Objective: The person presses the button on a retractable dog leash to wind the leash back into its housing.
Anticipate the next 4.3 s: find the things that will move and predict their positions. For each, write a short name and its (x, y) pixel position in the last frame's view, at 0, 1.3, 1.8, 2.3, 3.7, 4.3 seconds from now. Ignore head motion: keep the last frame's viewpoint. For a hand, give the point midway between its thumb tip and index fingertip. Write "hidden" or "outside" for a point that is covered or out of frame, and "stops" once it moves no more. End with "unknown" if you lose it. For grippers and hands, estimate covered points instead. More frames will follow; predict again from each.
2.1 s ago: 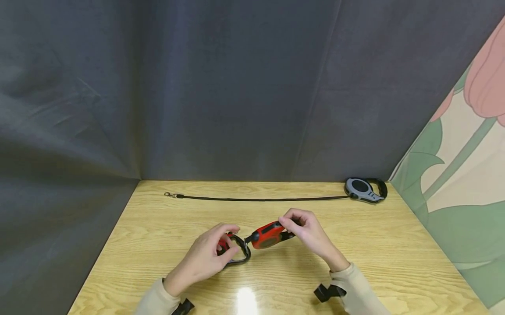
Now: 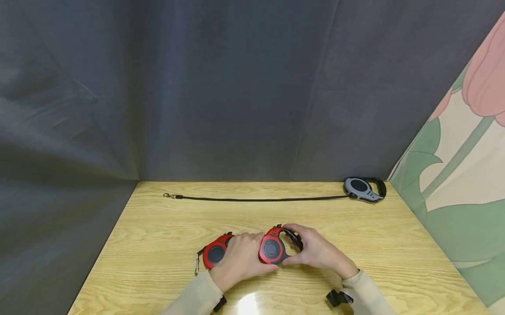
left hand: (277, 255) (277, 252) (277, 251) (273, 245) (215, 226) unknown
right hand: (286, 246) (290, 246) (292, 244) (297, 235) (334, 215) unknown

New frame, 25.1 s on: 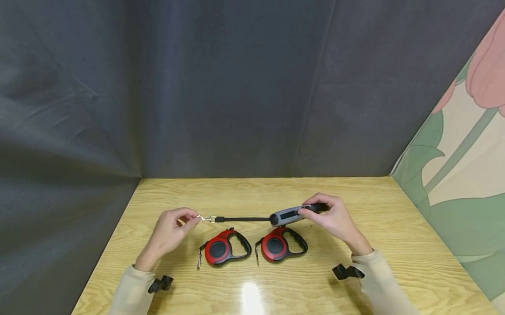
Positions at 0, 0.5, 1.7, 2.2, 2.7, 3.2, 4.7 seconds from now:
gray retractable dog leash: (298, 214) (296, 214) (286, 218) (281, 220) (278, 220) (270, 217) hidden
left hand: (205, 220) (210, 223) (225, 229) (229, 230) (233, 233) (243, 220) unknown
right hand: (307, 210) (304, 211) (294, 215) (288, 217) (285, 216) (278, 216) unknown

